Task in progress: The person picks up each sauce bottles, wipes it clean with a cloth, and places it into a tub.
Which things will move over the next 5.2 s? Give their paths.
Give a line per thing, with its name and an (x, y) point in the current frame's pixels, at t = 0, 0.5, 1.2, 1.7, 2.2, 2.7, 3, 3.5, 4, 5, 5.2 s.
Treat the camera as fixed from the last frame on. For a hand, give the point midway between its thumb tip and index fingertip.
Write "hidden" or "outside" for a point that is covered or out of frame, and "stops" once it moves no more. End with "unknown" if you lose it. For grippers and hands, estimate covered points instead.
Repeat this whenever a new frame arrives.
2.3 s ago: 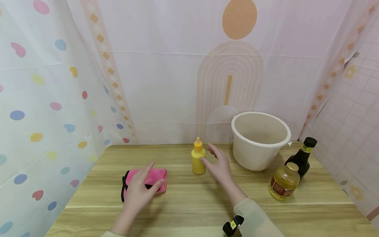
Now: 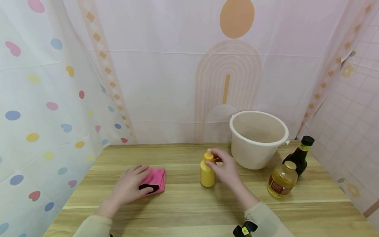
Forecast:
pink cloth with black trim: (148, 182) (148, 182) (148, 182) (148, 182) (148, 181) (149, 181) (152, 180) (164, 173) (173, 170) (194, 173) (194, 173)
left hand: (145, 178) (149, 186) (148, 186) (148, 186) (149, 187) (150, 185) (152, 182) (162, 172) (170, 164) (190, 164) (190, 166)

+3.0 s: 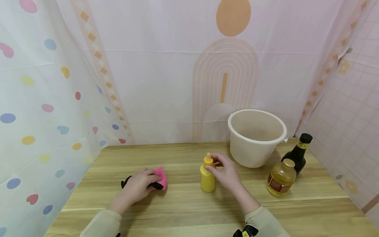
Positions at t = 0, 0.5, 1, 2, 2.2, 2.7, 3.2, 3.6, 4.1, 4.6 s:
pink cloth with black trim: (150, 180) (163, 173) (172, 171) (193, 172) (193, 173) (194, 178) (196, 180) (197, 180) (197, 180) (197, 188)
left hand: (151, 183) (161, 173) (169, 164) (189, 163) (189, 166) (190, 170) (190, 165) (194, 165) (191, 168) (187, 174)

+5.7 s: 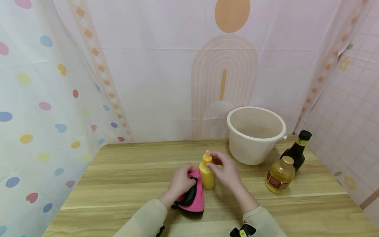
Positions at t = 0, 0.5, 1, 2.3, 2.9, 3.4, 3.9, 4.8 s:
pink cloth with black trim: (192, 194) (186, 186) (192, 171) (198, 176) (195, 181) (194, 189) (192, 189) (184, 176)
left hand: (185, 177) (180, 169) (183, 154) (191, 162) (190, 167) (189, 175) (188, 175) (177, 161)

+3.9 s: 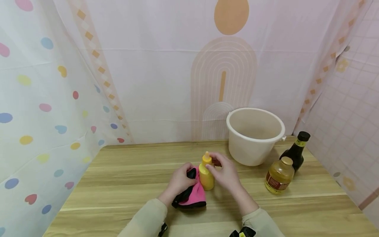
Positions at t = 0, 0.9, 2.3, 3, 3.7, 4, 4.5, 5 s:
pink cloth with black trim: (192, 190) (184, 177) (195, 165) (198, 169) (197, 171) (195, 173) (195, 177) (194, 186)
left hand: (187, 176) (177, 162) (186, 150) (188, 154) (187, 157) (186, 159) (184, 163) (186, 171)

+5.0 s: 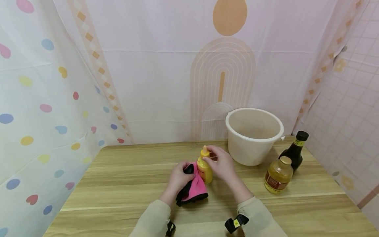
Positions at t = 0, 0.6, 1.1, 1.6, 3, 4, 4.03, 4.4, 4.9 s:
pink cloth with black trim: (193, 186) (188, 171) (193, 166) (194, 170) (192, 181) (189, 183) (188, 183) (183, 180) (184, 175)
left hand: (185, 171) (181, 157) (185, 151) (187, 156) (184, 167) (183, 168) (182, 168) (177, 166) (176, 160)

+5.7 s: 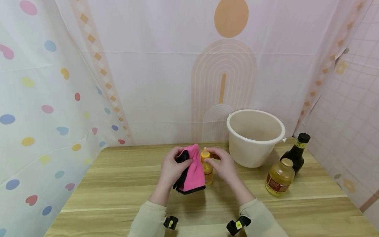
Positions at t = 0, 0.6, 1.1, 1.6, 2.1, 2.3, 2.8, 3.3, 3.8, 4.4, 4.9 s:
pink cloth with black trim: (192, 170) (197, 171) (198, 173) (196, 175) (195, 177) (195, 178) (194, 180) (193, 189) (190, 177) (195, 166) (196, 170)
left hand: (182, 156) (187, 156) (188, 159) (187, 161) (185, 163) (185, 163) (184, 167) (185, 174) (181, 162) (186, 150) (187, 155)

